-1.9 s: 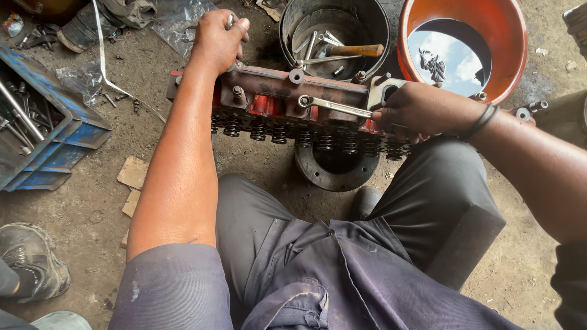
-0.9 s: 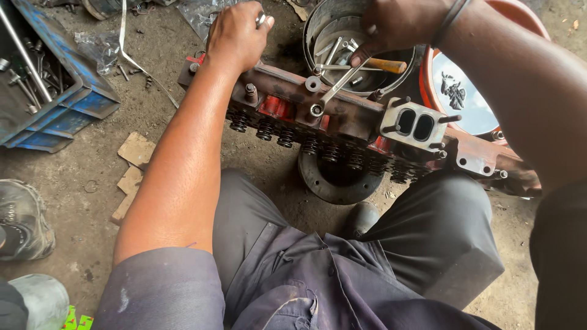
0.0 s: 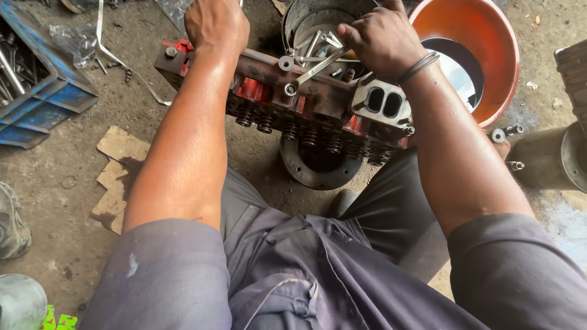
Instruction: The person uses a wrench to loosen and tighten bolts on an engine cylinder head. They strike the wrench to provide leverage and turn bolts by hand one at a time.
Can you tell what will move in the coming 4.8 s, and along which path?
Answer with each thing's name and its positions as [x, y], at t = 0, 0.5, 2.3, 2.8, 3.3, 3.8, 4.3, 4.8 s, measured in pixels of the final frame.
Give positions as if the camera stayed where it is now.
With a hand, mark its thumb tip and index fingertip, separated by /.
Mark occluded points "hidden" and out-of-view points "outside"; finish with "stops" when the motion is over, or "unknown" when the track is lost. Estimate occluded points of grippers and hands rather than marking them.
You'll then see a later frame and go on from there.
silver ring wrench: [328, 61] [328, 67] [374, 49] [408, 10] [336, 54] stops
left hand: [224, 2]/[222, 5] [218, 1]/[214, 2] [233, 5]/[223, 13] [227, 7]/[224, 20] [227, 11]/[225, 21] [230, 6]/[229, 22] stops
right hand: [342, 26]/[360, 49] [351, 29]/[353, 42] [387, 33]/[405, 9] [383, 61]/[391, 47] [346, 75]/[361, 65] [346, 66]/[361, 66] [345, 76]/[359, 65] [345, 69]/[367, 64]

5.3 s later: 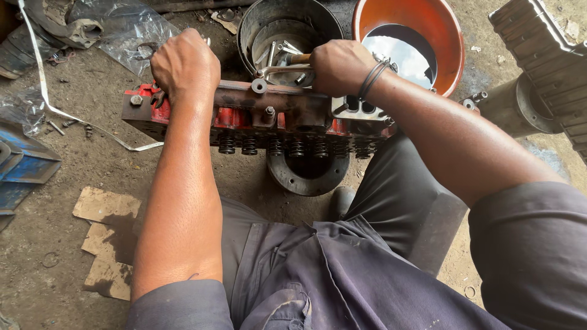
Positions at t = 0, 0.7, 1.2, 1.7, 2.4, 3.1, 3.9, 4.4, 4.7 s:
silver ring wrench: [303, 70] [346, 54] [342, 54] [371, 80] [336, 50] [338, 53] [372, 70] [365, 75] [356, 54]
left hand: [189, 45]/[191, 54] [187, 46]/[188, 55] [193, 44]/[188, 53] [186, 46]/[187, 51] [184, 50]/[183, 58] [185, 49]/[183, 60] [187, 59]/[178, 67] [181, 52]/[188, 69] [181, 52]/[184, 67]
right hand: [320, 81]/[328, 76] [352, 45]/[375, 27] [345, 55]/[359, 41] [383, 70]/[394, 83] [332, 45]/[345, 25] [340, 22]/[344, 21] [396, 61]/[396, 65] [382, 64]/[399, 79] [363, 41]/[386, 37]

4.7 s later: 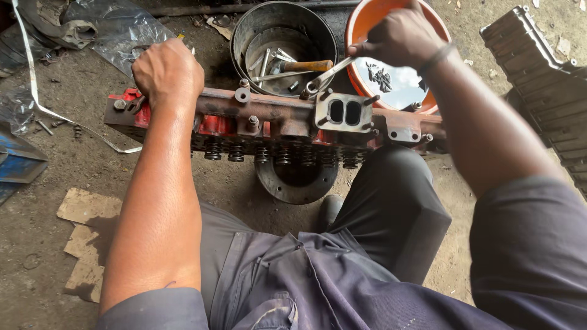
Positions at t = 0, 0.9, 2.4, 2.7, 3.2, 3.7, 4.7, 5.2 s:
silver ring wrench: [344, 64] [326, 54] [317, 67] [318, 61] [322, 68] [326, 67] [325, 53] [325, 45]
bunch of spanners and hand tools: [191, 52] [192, 55] hidden hidden [183, 61] [181, 55] [183, 47] [185, 42]
left hand: [173, 56]/[175, 70] [177, 62]/[176, 72] [179, 65]/[167, 73] [183, 70]/[175, 80] [179, 75]/[170, 75] [178, 68]/[165, 64] [174, 49]/[175, 56] [182, 38]/[177, 46]
right hand: [350, 52]/[374, 49] [325, 48]/[339, 26] [317, 31]/[324, 31] [316, 29]/[338, 37] [325, 33]/[343, 44] [326, 40]/[345, 48] unknown

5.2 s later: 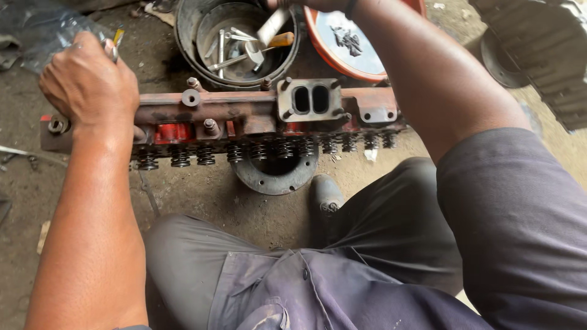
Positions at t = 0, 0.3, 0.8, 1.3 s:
silver ring wrench: [274, 24] [324, 67] [398, 130] [371, 148]
left hand: [105, 46]/[102, 56] [114, 44]/[105, 53] [119, 49]/[113, 61] [117, 49]/[107, 59]
right hand: [278, 14]/[292, 26] [413, 37]/[417, 67] [409, 133]/[428, 155] [387, 156]/[394, 182]

